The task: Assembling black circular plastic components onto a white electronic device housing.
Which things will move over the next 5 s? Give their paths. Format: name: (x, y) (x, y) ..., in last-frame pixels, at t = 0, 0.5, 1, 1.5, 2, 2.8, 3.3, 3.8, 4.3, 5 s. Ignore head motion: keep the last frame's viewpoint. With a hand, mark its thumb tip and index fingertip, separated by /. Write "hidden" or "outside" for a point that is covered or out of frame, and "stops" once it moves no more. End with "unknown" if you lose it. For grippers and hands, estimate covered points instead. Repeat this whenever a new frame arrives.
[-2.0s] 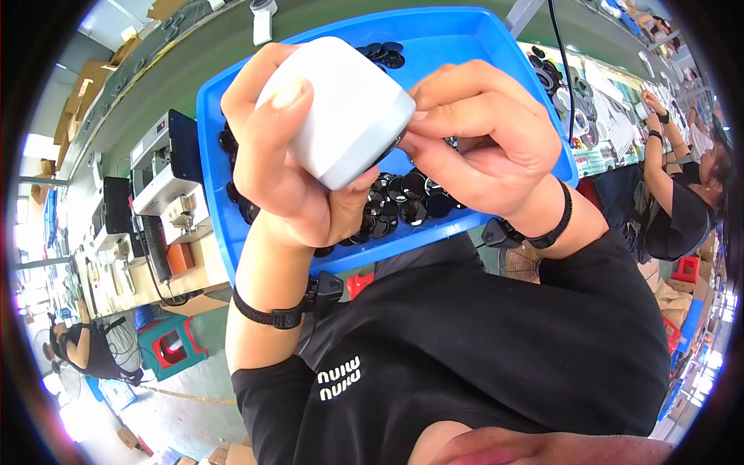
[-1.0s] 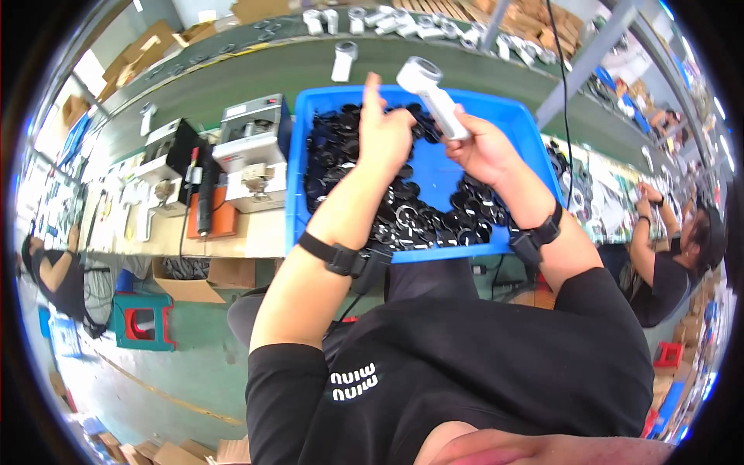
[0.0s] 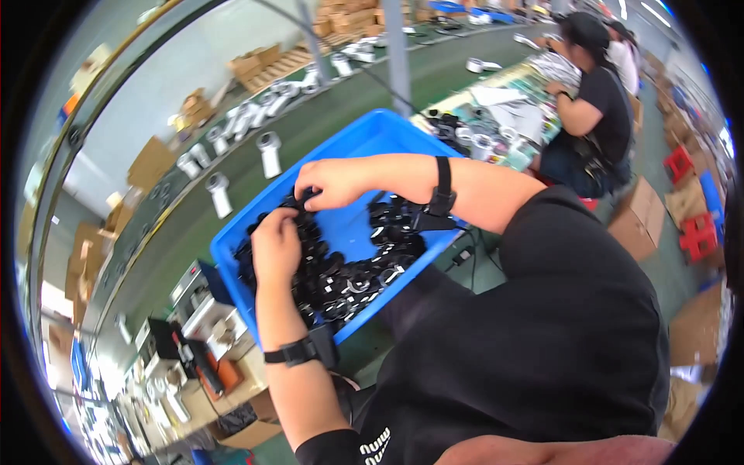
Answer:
small black-handled screwdriver: hidden (374, 206) (356, 221) (352, 207) (348, 193) hidden hidden hidden hidden (368, 163)
left hand: (286, 220)/(292, 214) (303, 224)/(305, 220) (300, 232)/(301, 229) (300, 235)/(302, 232) (304, 227)/(307, 222) (302, 218)/(303, 213) (303, 223)/(304, 217) (307, 221)/(308, 216) (318, 217)/(322, 207) unknown
right hand: (312, 209)/(304, 199) (360, 209)/(359, 196) (364, 219)/(360, 213) (344, 199)/(340, 200) (355, 185)/(355, 185) (361, 178)/(360, 178) (363, 182)/(364, 179) (363, 190)/(362, 187) (357, 156)/(358, 151) (362, 161)/(366, 153)

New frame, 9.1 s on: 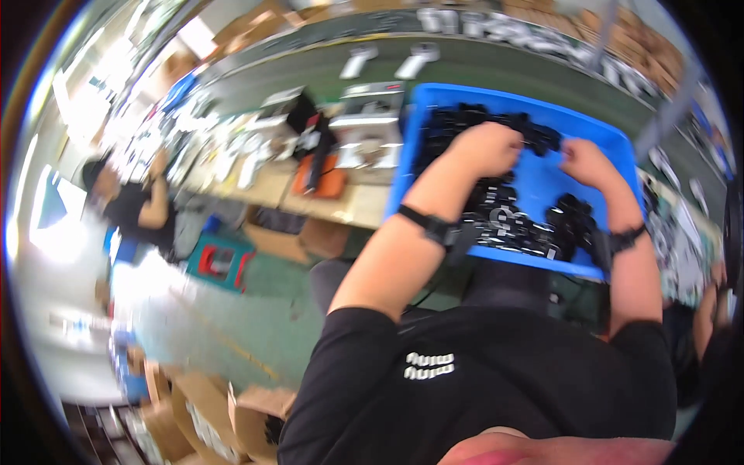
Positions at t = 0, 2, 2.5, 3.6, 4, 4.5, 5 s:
white handheld fan housing: hidden (674, 138) (666, 149) (522, 139) (505, 107) (490, 117) (528, 120)
black round plastic cap: hidden hidden hidden hidden hidden (510, 180) (548, 129)
left hand: (514, 154)/(517, 152) (522, 164)/(523, 164) (554, 135)/(559, 142) (514, 133)/(520, 108) (474, 86)/(469, 62) (480, 77)/(481, 54) (536, 121)/(518, 64)
right hand: (566, 167)/(570, 159) (670, 149)/(678, 146) (665, 159)/(681, 127) (522, 152)/(523, 153) (525, 158)/(527, 165) (508, 182)/(515, 174) (552, 142)/(550, 128)

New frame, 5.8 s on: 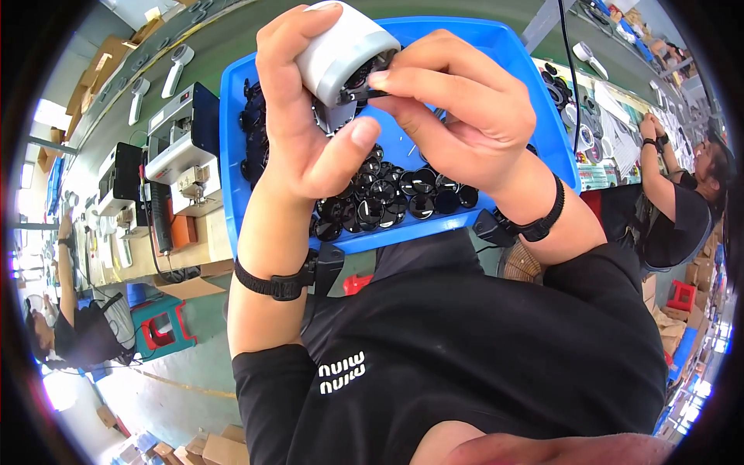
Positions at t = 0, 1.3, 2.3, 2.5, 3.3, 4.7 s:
white handheld fan housing: (346, 58) (350, 63) (325, 97) (326, 97) (381, 98) outside
black round plastic cap: (366, 92) (372, 104) (383, 128) (384, 127) (379, 71) outside
left hand: (366, 128)/(301, 9) (363, 115)/(304, 13) (375, 146)/(262, 54) (374, 149)/(284, 57) (358, 72)/(358, 22) (351, 51)/(311, 21)
right hand: (384, 100)/(375, 86) (395, 106)/(385, 95) (414, 110)/(409, 95) (416, 110)/(410, 95) (398, 70)/(373, 18) outside

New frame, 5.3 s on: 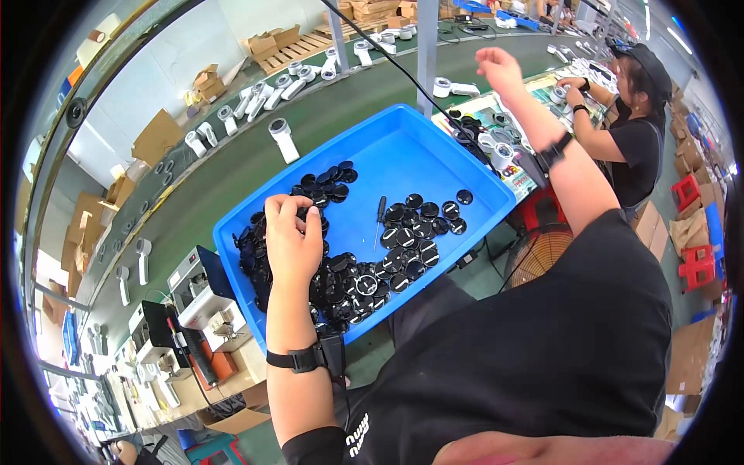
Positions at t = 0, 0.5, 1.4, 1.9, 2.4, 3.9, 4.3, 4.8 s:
white handheld fan housing: (453, 88) (448, 93) (466, 4) (303, 200) (302, 205) (268, 212) (281, 218) (266, 227)
black round plastic cap: hidden hidden hidden hidden hidden (341, 257) (340, 254) (332, 200)
left hand: (311, 212)/(308, 207) (321, 215)/(322, 211) (329, 211)/(324, 195) (318, 209)/(291, 173) (273, 207)/(264, 169) (230, 204)/(207, 187) (232, 212)/(228, 175) (249, 233)/(213, 183)
right hand: (477, 65)/(473, 60) (443, 98)/(432, 80) (471, 27)/(488, 1) (315, 214)/(299, 167) (314, 223)/(312, 210) (339, 252)/(344, 242) (343, 262)/(339, 248) (333, 197)/(326, 194)

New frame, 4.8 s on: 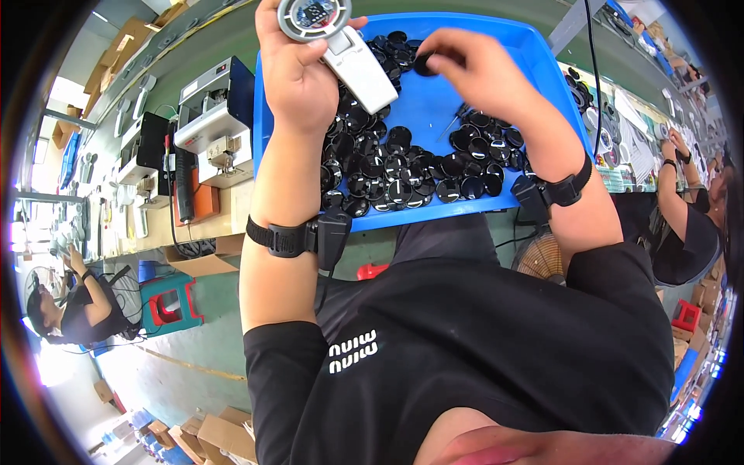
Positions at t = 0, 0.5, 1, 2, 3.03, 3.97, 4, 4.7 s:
white handheld fan housing: (338, 49) (373, 28) (406, 33) (392, 48) (450, 62) outside outside outside
black round plastic cap: (427, 64) (419, 61) (420, 59) (464, 39) (424, 36) outside outside outside
left hand: (318, 38)/outside (395, 67)/outside (422, 101)/outside (430, 104)/(387, 22) (390, 41)/(398, 22) (395, 49)/(391, 61) (394, 50)/(389, 62) (398, 27)/(382, 46)
right hand: (431, 62)/(423, 54) (442, 72)/(428, 59) (442, 80)/(426, 65) (431, 98)/(442, 74) (417, 52)/(404, 26) outside outside (474, 93)/(468, 79)

